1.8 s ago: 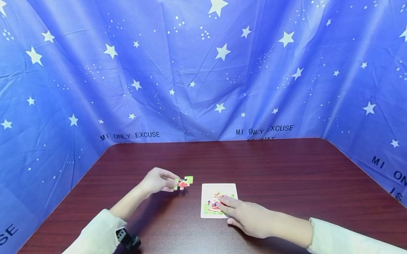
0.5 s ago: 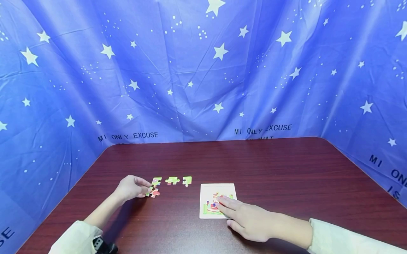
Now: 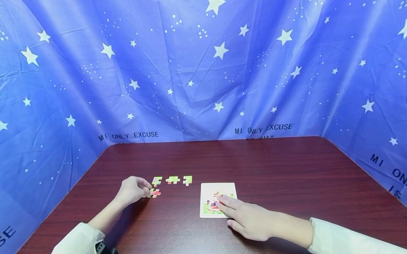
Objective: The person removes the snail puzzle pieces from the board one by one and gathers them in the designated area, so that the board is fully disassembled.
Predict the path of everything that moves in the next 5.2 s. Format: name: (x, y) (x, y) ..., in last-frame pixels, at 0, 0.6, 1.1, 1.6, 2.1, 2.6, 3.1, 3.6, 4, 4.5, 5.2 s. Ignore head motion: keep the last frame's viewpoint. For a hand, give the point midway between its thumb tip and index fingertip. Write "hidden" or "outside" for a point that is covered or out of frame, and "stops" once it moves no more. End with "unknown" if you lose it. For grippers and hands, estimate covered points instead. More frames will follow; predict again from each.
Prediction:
left hand: (152, 194) (151, 194) (150, 194) (154, 187) (180, 182) (211, 194) (216, 198) (216, 197) (216, 197) (218, 196) (221, 196)

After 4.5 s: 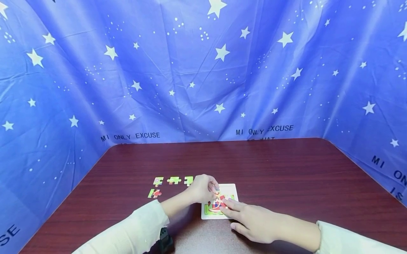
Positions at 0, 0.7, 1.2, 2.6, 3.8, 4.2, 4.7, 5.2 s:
multicolored striped puzzle piece: (218, 198) (218, 199) (218, 199) (208, 195) (173, 195) stops
left hand: (219, 196) (221, 196) (222, 195) (210, 188) (175, 191) stops

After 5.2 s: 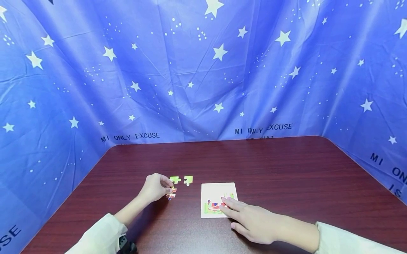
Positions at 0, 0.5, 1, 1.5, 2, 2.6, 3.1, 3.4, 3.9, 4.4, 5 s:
pale pink and green puzzle piece: (230, 197) (230, 197) (230, 197) (230, 197) (230, 197) (229, 200) (229, 199) (229, 194) (215, 194) (196, 188) (187, 192)
left hand: (173, 191) (183, 187) (215, 199) (221, 204) (220, 206) (227, 200) (228, 198) (227, 192) (214, 192) (195, 186) (186, 190)

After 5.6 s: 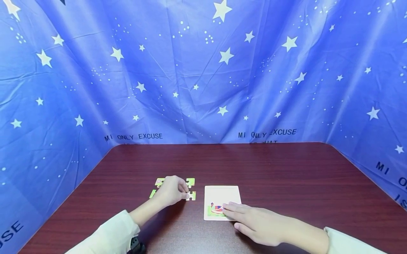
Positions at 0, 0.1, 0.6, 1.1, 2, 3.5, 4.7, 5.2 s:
green corner puzzle piece: (212, 211) (212, 211) (212, 211) (212, 211) (211, 209) (211, 209) (205, 208) (187, 206)
left hand: (191, 197) (191, 197) (191, 196) (208, 200) (214, 212) (214, 211) (207, 206) (188, 203)

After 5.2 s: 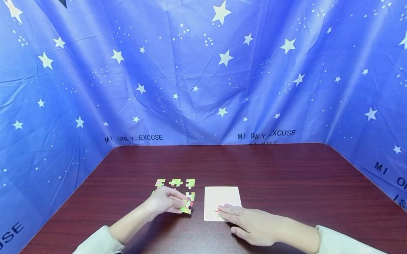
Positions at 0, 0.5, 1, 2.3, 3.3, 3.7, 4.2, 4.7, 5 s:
green corner puzzle piece: (187, 206) (169, 204) (152, 208) stops
left hand: (188, 204) (170, 203) (153, 207) (150, 211) (154, 205) (192, 199) (217, 210) (217, 213) (218, 213)

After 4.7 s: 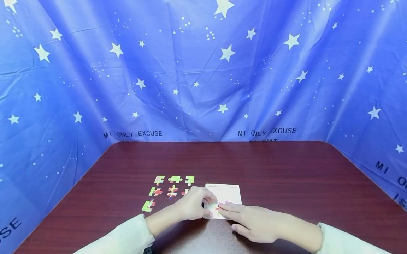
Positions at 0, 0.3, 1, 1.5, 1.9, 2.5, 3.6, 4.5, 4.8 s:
left hand: (217, 211) (217, 211) (226, 213) (226, 213) (226, 212) (226, 212) (221, 210) (219, 203) (212, 202)
right hand: (227, 220) (234, 221) (238, 223) stops

